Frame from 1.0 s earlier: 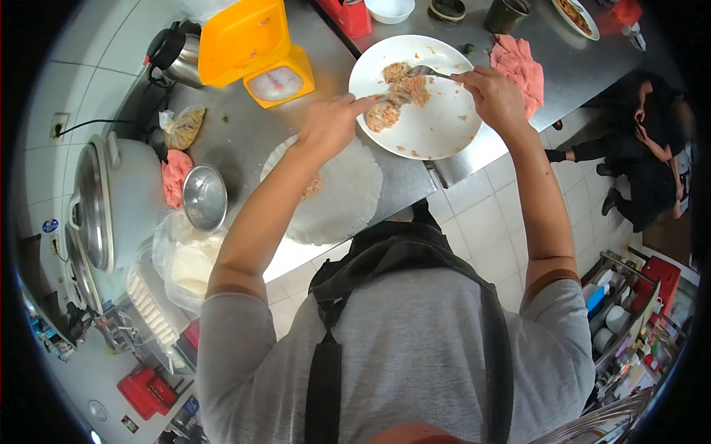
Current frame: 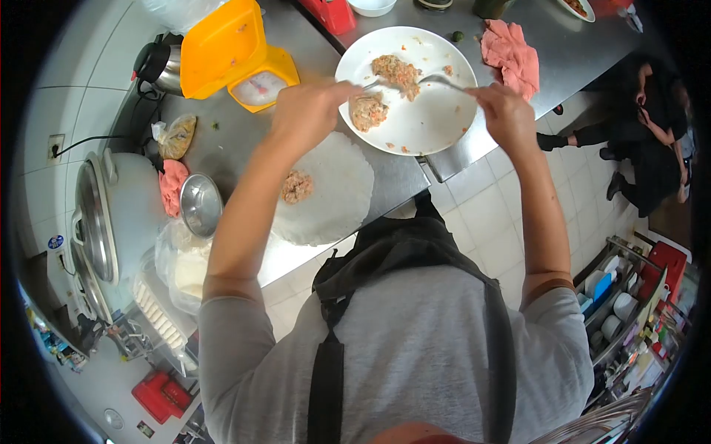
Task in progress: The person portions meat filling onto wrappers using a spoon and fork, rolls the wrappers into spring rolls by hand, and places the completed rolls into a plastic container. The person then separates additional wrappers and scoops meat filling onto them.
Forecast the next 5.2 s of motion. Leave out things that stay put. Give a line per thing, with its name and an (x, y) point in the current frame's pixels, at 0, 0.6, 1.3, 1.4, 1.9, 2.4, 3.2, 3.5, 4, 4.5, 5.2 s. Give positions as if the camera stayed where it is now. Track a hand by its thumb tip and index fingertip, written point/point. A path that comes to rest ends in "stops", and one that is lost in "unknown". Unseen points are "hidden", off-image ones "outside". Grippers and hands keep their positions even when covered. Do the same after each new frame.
metal spoon: (373, 84) (348, 99) (384, 126) (385, 123) (403, 144) (281, 67) (393, 110) (414, 120) (431, 137) (199, 37) (367, 128)
metal fork: (453, 85) (417, 120) (457, 140) (470, 150) (477, 153) (520, 125) (496, 172) (487, 169) (501, 155) outside (471, 170)
portion of meat filling: (368, 111) (364, 115) (405, 132) (404, 133) (430, 136) (314, 45) (232, 46) stops
left hand: (333, 105)/(356, 95) (307, 122)/(333, 109) (360, 150)/(371, 135) (358, 142)/(369, 131) (390, 149)/(395, 146) (258, 84)/(265, 72) (360, 134)/(375, 116) (390, 139)/(403, 126) (410, 152)/(419, 140) (190, 72)/(195, 53) (339, 155)/(351, 144)
right hand: (478, 102)/(467, 94) (447, 134)/(436, 125) (484, 150)/(471, 141) (499, 161)/(486, 150) (499, 165)/(487, 155) (536, 151)/(529, 136) (516, 188)/(510, 177) (507, 185)/(500, 175) (525, 167)/(518, 158) (363, 10)/outside (474, 201)/(466, 194)

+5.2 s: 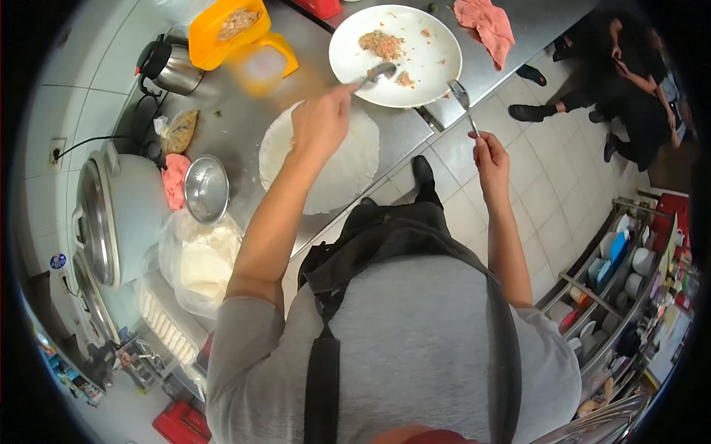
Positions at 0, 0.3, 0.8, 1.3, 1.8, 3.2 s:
metal fork: (468, 110) (489, 108) (512, 85) (531, 59) (534, 70) (539, 68)
left hand: (343, 102)/(353, 92) (370, 113)/(373, 108) (381, 91)/(381, 93) (451, 97)/(445, 91) (443, 98)/(447, 94) (413, 69)/(405, 62)
right hand: (478, 138)/(469, 135) (496, 132)/(487, 128) (525, 109)/(515, 105) (546, 77)/(536, 73) (551, 87)/(543, 84) (554, 85)/(547, 82)

